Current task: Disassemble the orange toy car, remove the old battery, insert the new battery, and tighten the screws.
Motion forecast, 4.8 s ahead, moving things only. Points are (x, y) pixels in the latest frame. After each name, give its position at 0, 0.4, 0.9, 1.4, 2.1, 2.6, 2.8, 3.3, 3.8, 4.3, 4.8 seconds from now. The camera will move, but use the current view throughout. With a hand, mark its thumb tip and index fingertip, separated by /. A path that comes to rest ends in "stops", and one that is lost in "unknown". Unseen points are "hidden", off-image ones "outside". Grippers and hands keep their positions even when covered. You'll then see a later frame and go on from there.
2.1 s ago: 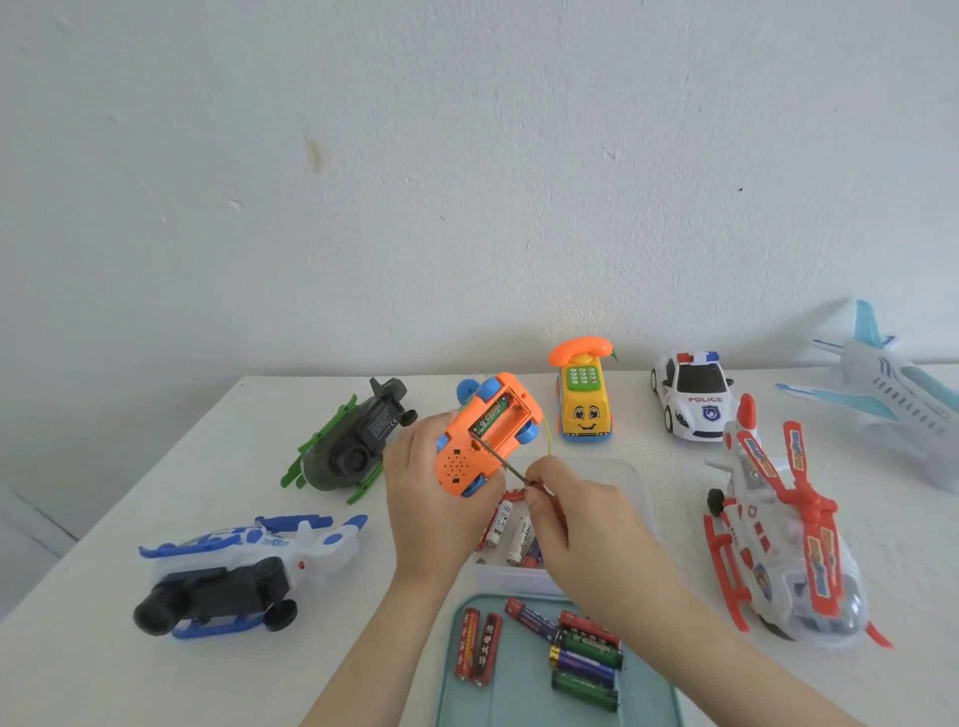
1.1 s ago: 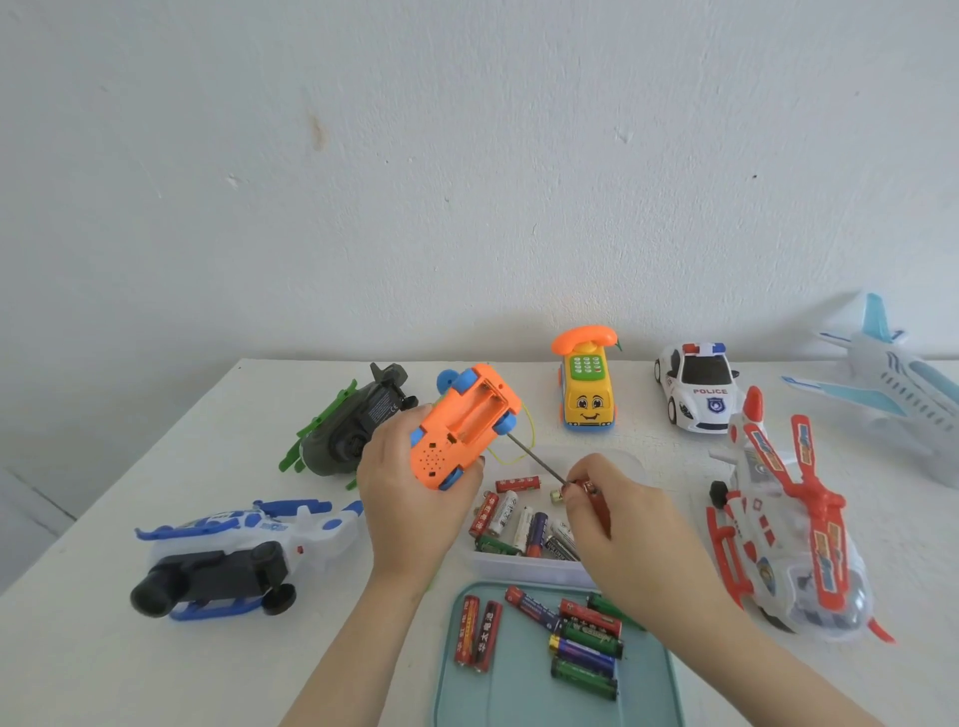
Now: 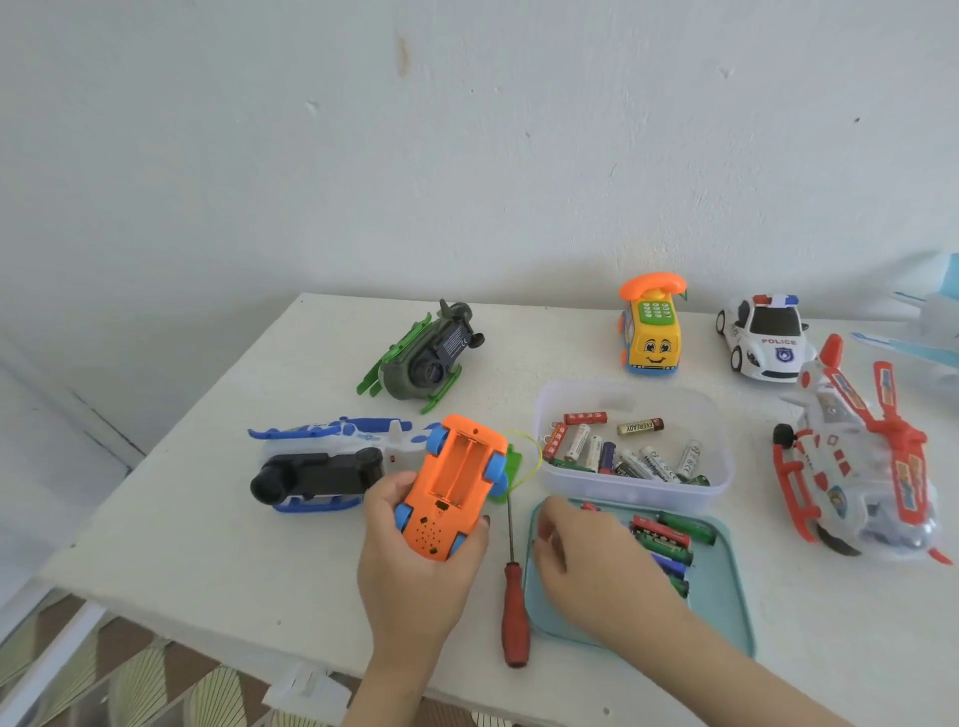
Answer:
orange and green toy phone car: (451, 487) (444, 504) (446, 512) (438, 516) (443, 515) (443, 514) (439, 516) stops
red battery: (546, 532) (541, 533) (543, 509) (469, 491) (459, 491) (460, 489) (451, 491) (453, 493) (450, 495) (448, 504) (446, 509)
red battery: (557, 544) (557, 544) (557, 544) (557, 544) (557, 544) (557, 544) (557, 544) (557, 546) (496, 479) (459, 462) (459, 480)
left hand: (486, 524)/(429, 490) (485, 538)/(416, 485) (447, 549)/(419, 478) (475, 573)/(417, 472) (476, 577)/(417, 478) (474, 577)/(419, 477) (474, 577)/(417, 485) stops
right hand: (535, 524)/(543, 525) (523, 529)/(543, 502) (541, 510)/(517, 491) (464, 491)/(482, 472) (464, 484)/(479, 474) (468, 508)/(479, 480) (546, 493)/(520, 454) (545, 555)/(557, 551) (491, 501)/(469, 477) (462, 481)/(424, 468) (450, 483)/(452, 465)

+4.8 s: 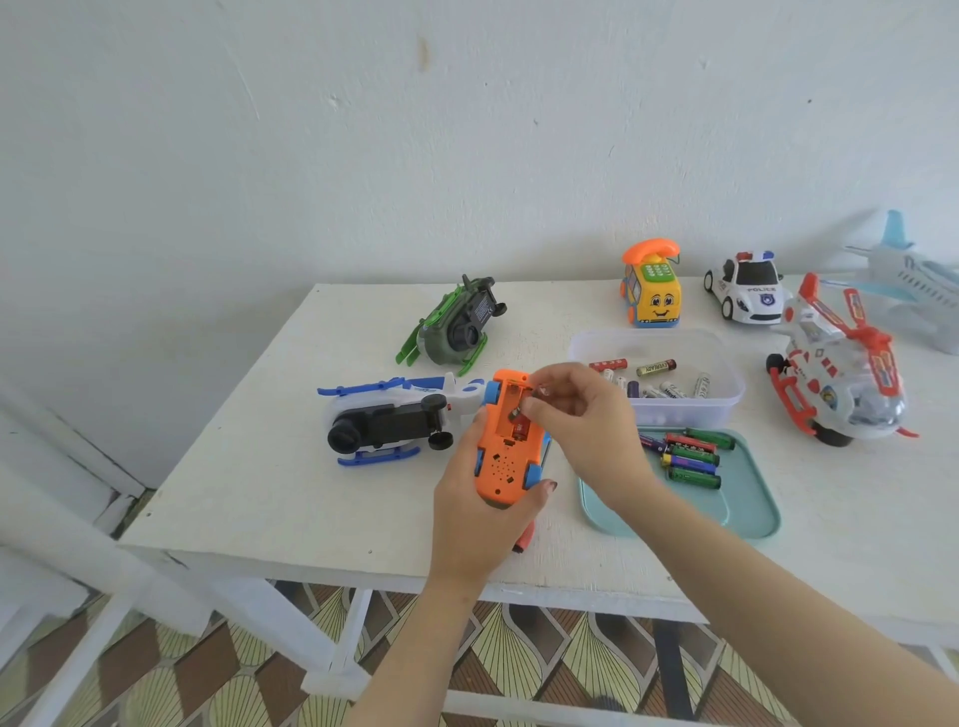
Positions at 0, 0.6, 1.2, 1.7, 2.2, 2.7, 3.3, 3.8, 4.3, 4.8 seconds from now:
orange and green toy phone car: (511, 438) (509, 437) (508, 436) (508, 437) (489, 441) (480, 452) (473, 449) (476, 450) (475, 450) (487, 449)
red battery: (523, 424) (527, 395) (526, 398) (519, 412) (499, 416) (489, 428) (482, 424) (485, 424) (483, 425) (496, 423)
red battery: (523, 408) (509, 398) (509, 403) (503, 410) (483, 414) (470, 427) (463, 423) (466, 423) (464, 424) (478, 423)
green battery cover: hidden hidden hidden hidden (540, 409) (537, 406) (535, 414) (534, 419) (530, 417) (527, 379)
left hand: (545, 484)/(492, 414) (539, 483)/(489, 409) (539, 487)/(490, 410) (541, 480)/(487, 412) (519, 485)/(465, 419) (521, 495)/(458, 429) (513, 492)/(448, 427) (515, 490)/(449, 424) (514, 492)/(448, 427) (501, 493)/(462, 423)
right hand: (526, 401)/(529, 383) (507, 435)/(497, 435) (508, 417)/(505, 421) (544, 405)/(561, 384) (568, 448)/(546, 450) (526, 405)/(548, 390) (522, 414)/(557, 410) (519, 418)/(557, 419) (512, 419)/(546, 390) (538, 358)/(524, 344)

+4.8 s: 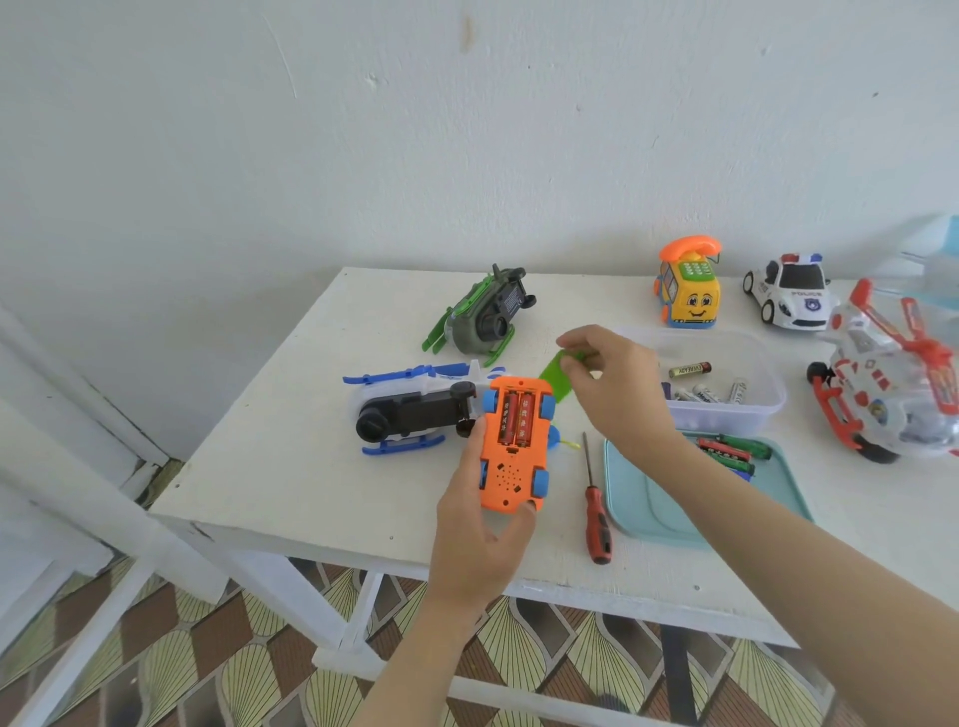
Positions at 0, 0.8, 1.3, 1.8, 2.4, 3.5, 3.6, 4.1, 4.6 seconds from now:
red-handled screwdriver: (593, 501) (593, 501) (593, 501) (593, 501) (593, 501) (593, 501) (605, 510) (605, 435) (565, 415)
green battery cover: (559, 375) (521, 410) (520, 405) (517, 404) (518, 406) (518, 415) stops
left hand: (528, 489)/(492, 416) (548, 500)/(490, 417) (550, 500)/(490, 419) (547, 501)/(488, 421) (549, 502)/(489, 420) stops
right hand: (572, 353)/(557, 338) (537, 445)/(512, 447) (535, 443)/(516, 432) (539, 436)/(515, 431) (544, 431)/(520, 430) (559, 514)/(608, 489) (571, 527)/(608, 497) (603, 398)/(613, 400) (571, 361)/(576, 345)

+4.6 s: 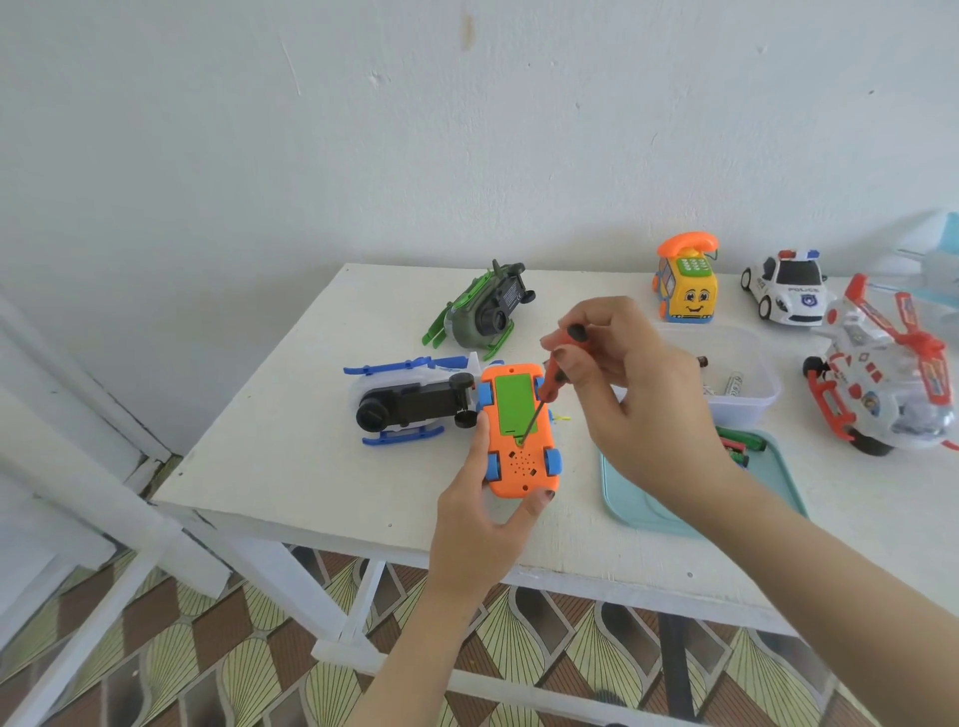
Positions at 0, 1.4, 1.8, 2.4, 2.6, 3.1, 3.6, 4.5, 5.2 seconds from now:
red-handled screwdriver: (550, 384) (518, 386) (533, 390) (530, 376) (555, 378) (531, 383) (532, 382) (521, 376) (576, 453)
right hand: (564, 346)/(569, 331) (517, 377)/(492, 324) (544, 350)/(511, 301) (514, 365)/(500, 292) (533, 349)/(536, 282) (532, 341)/(513, 286) (550, 340)/(519, 275) (534, 375)/(510, 335) (580, 481)/(572, 462)

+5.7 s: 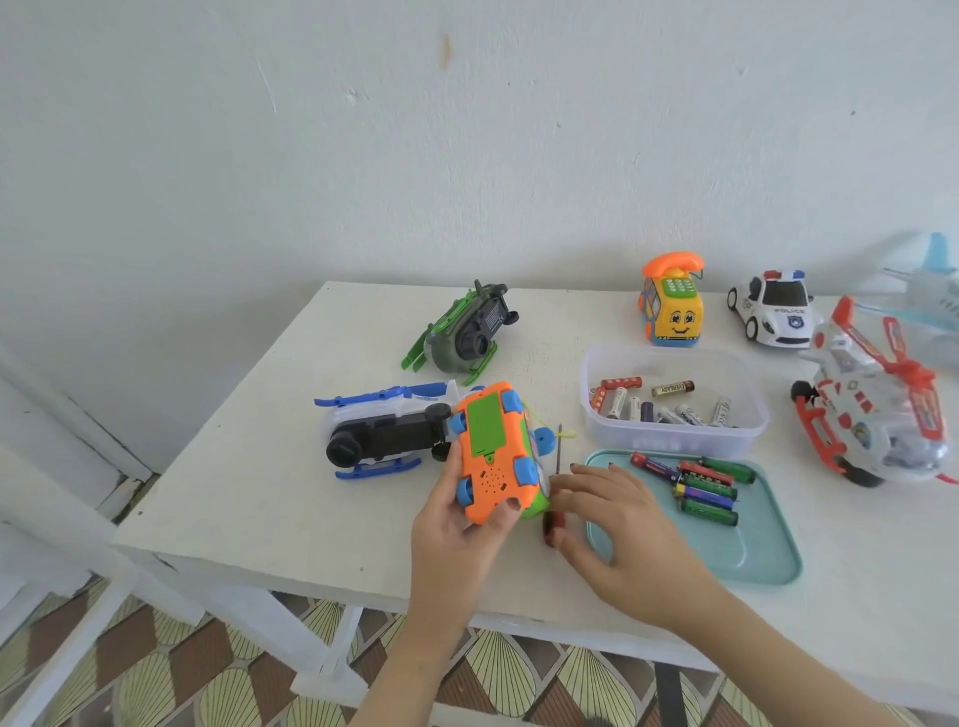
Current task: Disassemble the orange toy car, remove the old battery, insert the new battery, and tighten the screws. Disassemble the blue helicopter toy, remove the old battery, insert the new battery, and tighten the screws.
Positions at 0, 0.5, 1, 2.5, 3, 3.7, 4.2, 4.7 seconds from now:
orange and green toy phone car: (496, 451) (575, 309) (625, 243) (590, 292) stops
red-handled screwdriver: (554, 510) (545, 509) (545, 509) (545, 509) (545, 509) (541, 504) (529, 430) (555, 394)
green battery cover: (485, 424) (546, 285) hidden hidden hidden hidden hidden hidden
left hand: (519, 503)/(473, 434) (602, 337)/(540, 306) (623, 222)/(619, 255) (588, 292)/(596, 298) (474, 285)/(486, 254) (366, 419)/(337, 373) (352, 492)/(346, 402) (376, 486)/(347, 411)
right hand: (553, 531)/(544, 517) (622, 341)/(570, 353) (618, 252)/(643, 257) (597, 293)/(612, 285) (555, 327)/(548, 328) (540, 498)/(522, 492) (521, 436)/(518, 401) (539, 402)/(523, 385)

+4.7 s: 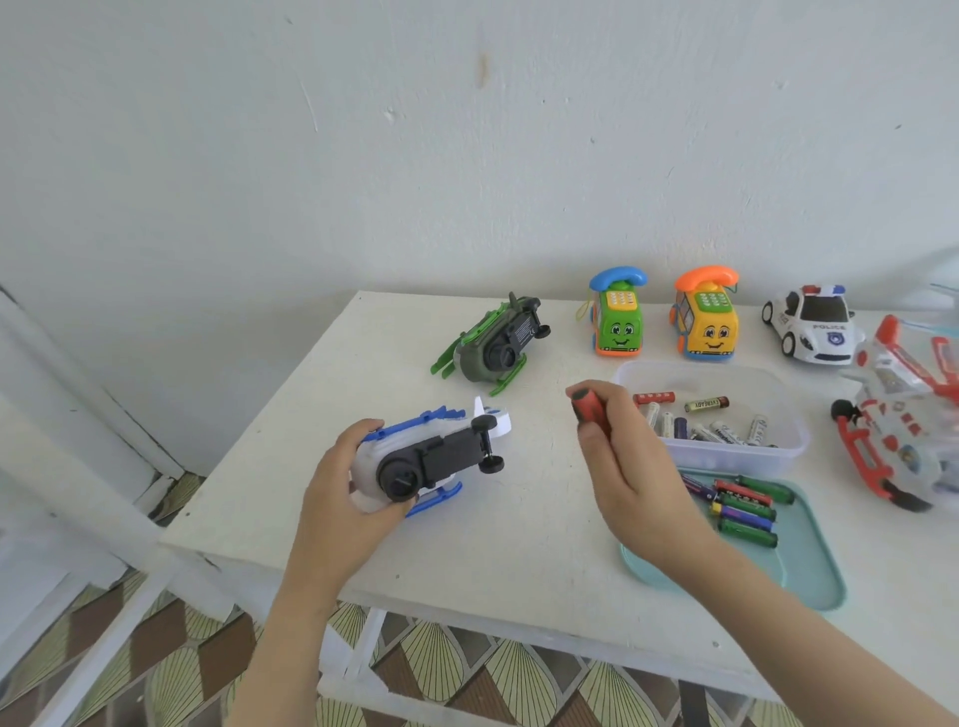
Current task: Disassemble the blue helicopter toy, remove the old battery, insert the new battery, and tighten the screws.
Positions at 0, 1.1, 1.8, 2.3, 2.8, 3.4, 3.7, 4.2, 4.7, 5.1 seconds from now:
red-handled screwdriver: (589, 409) (563, 407) (577, 465) (575, 374) (506, 393) (500, 398) (486, 405) stops
blue and white toy helicopter: (429, 456) (488, 416) (488, 436) (493, 436) (494, 440) (489, 442) stops
left hand: (413, 497)/(387, 424) (448, 432)/(404, 368) (480, 486)/(460, 461) (475, 481)/(449, 454) (480, 474)/(454, 445) (478, 475)/(456, 445) (477, 474)/(455, 448) (478, 474)/(455, 452) (479, 474)/(457, 445) (477, 472)/(454, 442)
right hand: (579, 421)/(563, 404) (490, 357)/(498, 386) (564, 395)/(570, 421) (569, 331)/(581, 290) (519, 378)/(519, 348) (512, 391)/(511, 365) (500, 407)/(474, 372) (486, 385)/(466, 334) (471, 368)/(471, 336) (474, 368)/(472, 334)

